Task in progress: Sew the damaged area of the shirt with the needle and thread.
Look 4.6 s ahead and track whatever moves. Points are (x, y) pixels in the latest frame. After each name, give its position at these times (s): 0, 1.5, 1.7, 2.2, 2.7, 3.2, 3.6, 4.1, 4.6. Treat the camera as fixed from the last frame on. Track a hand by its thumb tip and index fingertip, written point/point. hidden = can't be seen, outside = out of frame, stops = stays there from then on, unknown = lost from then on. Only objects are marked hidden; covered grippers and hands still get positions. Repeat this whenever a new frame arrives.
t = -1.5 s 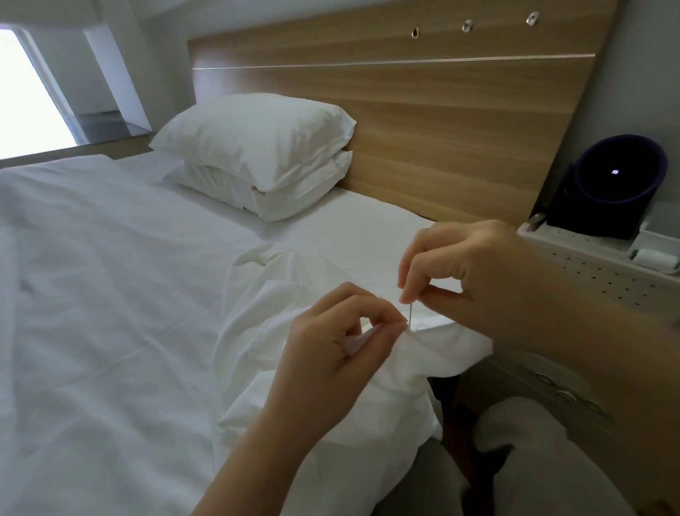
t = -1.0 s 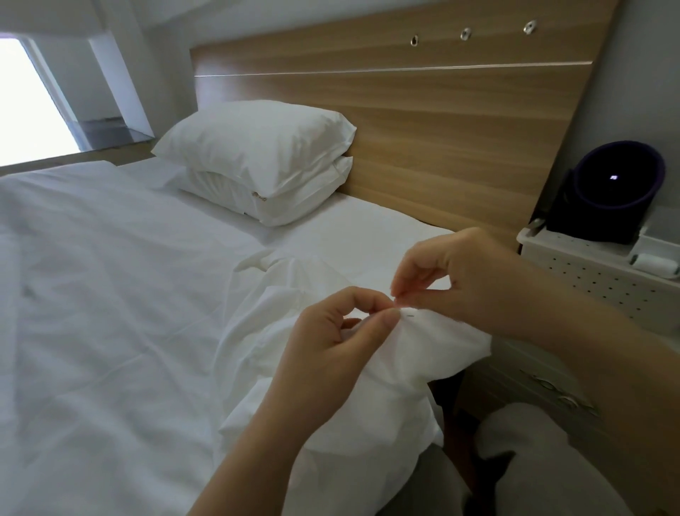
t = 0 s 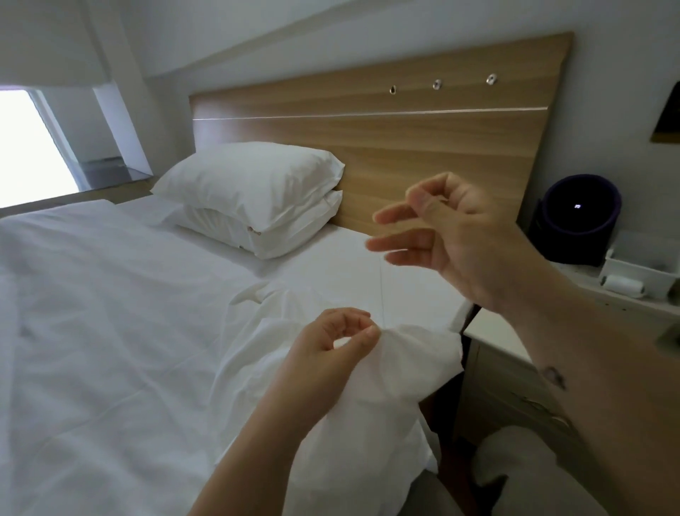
white shirt: (356, 410) (356, 422) (373, 428) (353, 421) (354, 418) (353, 421) (340, 396) (338, 405) (339, 405)
sewing needle with white thread: (414, 195) (364, 218) (365, 195) (368, 210) (370, 224) (372, 237) (385, 246) (392, 256) (359, 289)
left hand: (376, 326)/(383, 337) (389, 345)/(383, 352) (400, 357)/(394, 361) (377, 353)/(374, 358) (377, 352)/(376, 355) (379, 347)/(379, 353) (344, 338)/(347, 339) (338, 335)/(339, 345) (343, 319)/(347, 328)
right hand: (410, 188)/(409, 197) (359, 219)/(364, 231) (365, 192)/(368, 203) (362, 227)/(373, 223) (354, 303)/(355, 310) (371, 238)/(372, 247) (403, 264)/(391, 246) (404, 251)/(394, 246) (354, 282)/(345, 265)

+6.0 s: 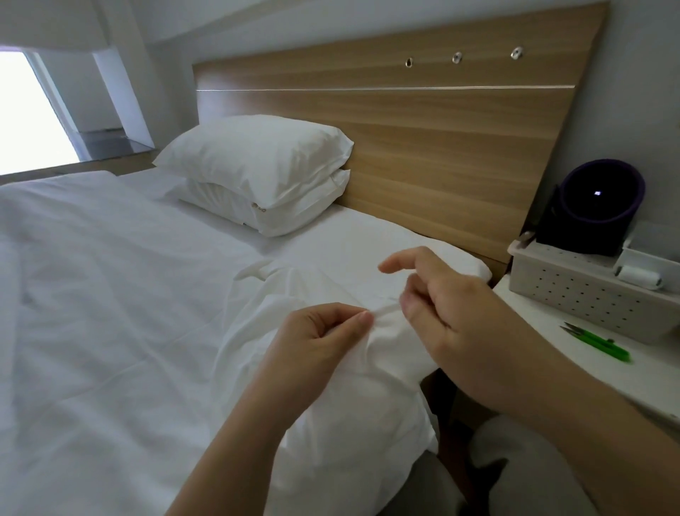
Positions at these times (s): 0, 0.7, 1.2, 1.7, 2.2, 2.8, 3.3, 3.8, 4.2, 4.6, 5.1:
white shirt: (345, 399) (344, 398) (344, 401) (346, 396) (344, 396) (352, 393) (357, 394) (365, 398) (369, 400) (369, 397) (380, 401)
sewing needle with white thread: (393, 305) (391, 314) (388, 315) (379, 308) (375, 314) (379, 282) (412, 210) (382, 221) (377, 258) (403, 192) (378, 174)
left hand: (369, 311)/(383, 319) (369, 312)/(386, 315) (373, 310)/(389, 318) (363, 304)/(379, 310) (357, 297)/(377, 298) (368, 301)/(389, 304) (377, 320)/(388, 327) (375, 338)/(385, 346) (377, 340)/(387, 347) (372, 339)/(380, 347) (380, 354)/(389, 362)
right hand: (394, 286)/(370, 269) (393, 307)/(395, 300) (389, 311)/(393, 302) (379, 302)/(386, 296) (359, 353)/(364, 331) (377, 264)/(375, 285) (408, 200)/(397, 213) (376, 231)/(386, 237) (370, 269)/(381, 273) (398, 188)/(408, 191) (375, 170)/(386, 174)

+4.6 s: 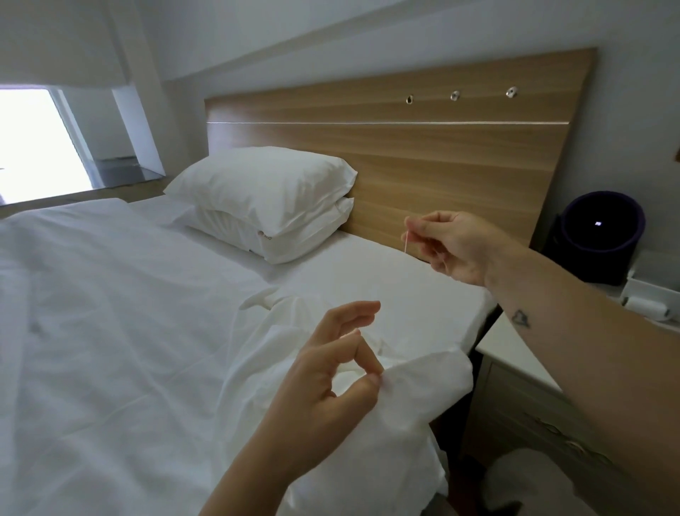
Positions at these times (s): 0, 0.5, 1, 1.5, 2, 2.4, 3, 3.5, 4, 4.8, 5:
white shirt: (377, 442) (388, 447) (372, 441) (358, 426) (357, 440) (358, 439) (358, 456) (358, 456) (359, 455) (362, 449) (367, 450)
sewing needle with white thread: (407, 229) (382, 211) (385, 246) (379, 330) (416, 360) (436, 354) (420, 384) (418, 365) (420, 358) (419, 358) (408, 369)
left hand: (379, 380)/(387, 389) (387, 397)/(396, 405) (377, 383)/(383, 390) (347, 328)/(355, 354) (394, 383)/(384, 379) (386, 368)/(391, 368) (380, 371)/(380, 378) (386, 373)/(383, 378) (391, 372)/(384, 377) (398, 367)/(396, 363) (393, 358)/(396, 361)
right hand: (401, 225)/(411, 228) (379, 207)/(390, 211) (382, 245)/(393, 249) (376, 339)/(386, 338) (425, 374)/(424, 373) (442, 355)/(431, 365) (425, 383)/(424, 386) (416, 356)/(424, 364) (415, 348)/(414, 357) (410, 338)/(424, 357) (397, 347)/(400, 368)

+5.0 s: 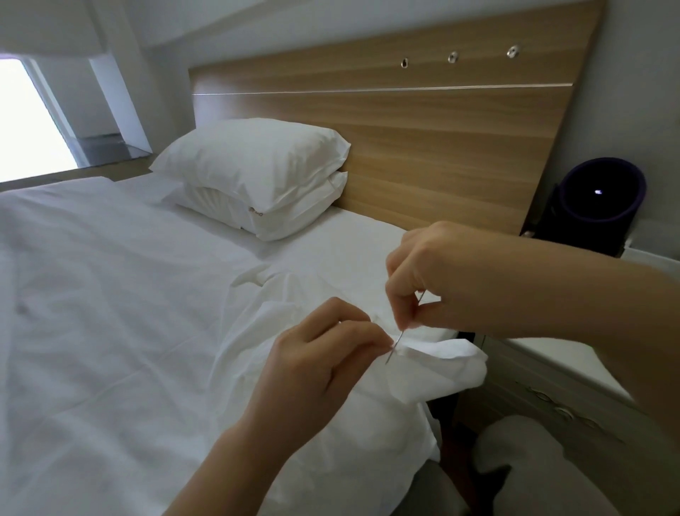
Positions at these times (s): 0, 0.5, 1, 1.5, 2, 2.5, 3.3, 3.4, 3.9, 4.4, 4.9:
white shirt: (356, 420) (349, 407) (351, 401) (354, 393) (351, 387) (352, 386) (397, 420) (385, 420) (374, 408) (378, 410) (377, 423)
sewing needle with white thread: (399, 338) (394, 319) (393, 312) (395, 307) (377, 307) hidden hidden hidden (371, 291) (420, 205) (408, 228)
left hand: (384, 328)/(387, 331) (391, 322)/(396, 333) (393, 319)/(398, 322) (385, 316)/(392, 324) (388, 309)/(383, 321) (371, 318)/(382, 325) (419, 368)/(420, 375) (407, 364)/(407, 366) (396, 348)/(395, 351) (393, 346)/(388, 349) (399, 359)/(396, 368)
right hand: (388, 316)/(391, 338) (377, 313)/(367, 311) (390, 318)/(381, 321) (381, 316)/(371, 310) (375, 309)/(372, 315) (365, 316)/(364, 319) (388, 208)/(388, 212) (401, 201)/(400, 205) (364, 312)/(375, 303) (413, 203)/(428, 205) (401, 216)/(414, 213)

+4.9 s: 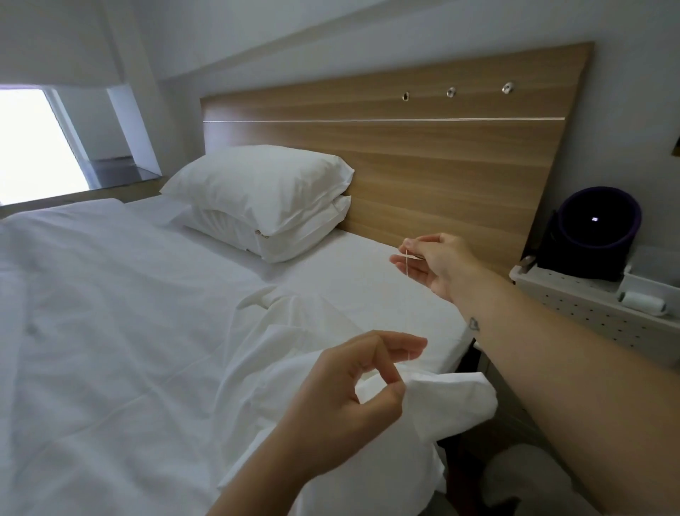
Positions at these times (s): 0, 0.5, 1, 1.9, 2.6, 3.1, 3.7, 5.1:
white shirt: (382, 452) (370, 445) (372, 437) (351, 418) (355, 414) (352, 404) (352, 398) (349, 410)
sewing needle with white thread: (410, 255) (398, 265) (382, 279) (410, 216) (400, 318) (417, 282) (417, 273) (404, 297)
left hand: (403, 387)/(401, 397) (395, 386)/(394, 384) (396, 374)/(390, 373) (363, 361)/(348, 366) (360, 342)/(363, 360) (364, 334)/(363, 336) (364, 318)/(343, 345) (360, 312)/(361, 334)
right hand: (403, 244)/(416, 241) (396, 305)/(408, 303) (373, 297)/(388, 291) (395, 228)/(421, 225) (397, 329)/(418, 322) (420, 303)/(431, 294) (420, 288)/(438, 278) (410, 313)/(430, 304)

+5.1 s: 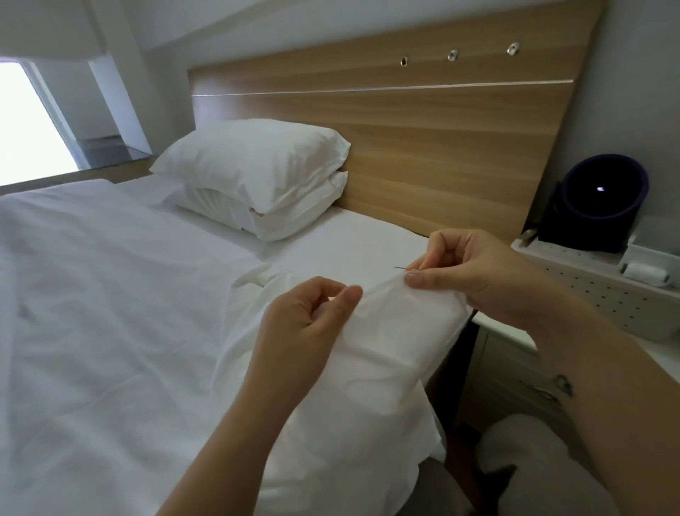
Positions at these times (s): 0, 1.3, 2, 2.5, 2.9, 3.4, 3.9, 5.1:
white shirt: (345, 383) (344, 397) (343, 402) (342, 403) (343, 406) (341, 403) (341, 402) (347, 402)
sewing needle with white thread: (403, 268) (376, 299) (372, 320) (374, 330) (376, 331) (376, 321) (367, 327) hidden
left hand: (356, 284)/(357, 307) (366, 331)/(375, 349) (362, 328)/(374, 338) (361, 324)/(374, 337) (363, 321)/(377, 325) (357, 319)/(366, 327) (354, 317)/(367, 323) (361, 317)/(372, 320)
right hand: (409, 284)/(429, 275) (378, 308)/(382, 323) (369, 323)/(376, 312) (370, 333)/(381, 325) (373, 333)/(382, 328) (372, 328)/(384, 319) (366, 331)/(376, 323) (343, 336)/(350, 327)

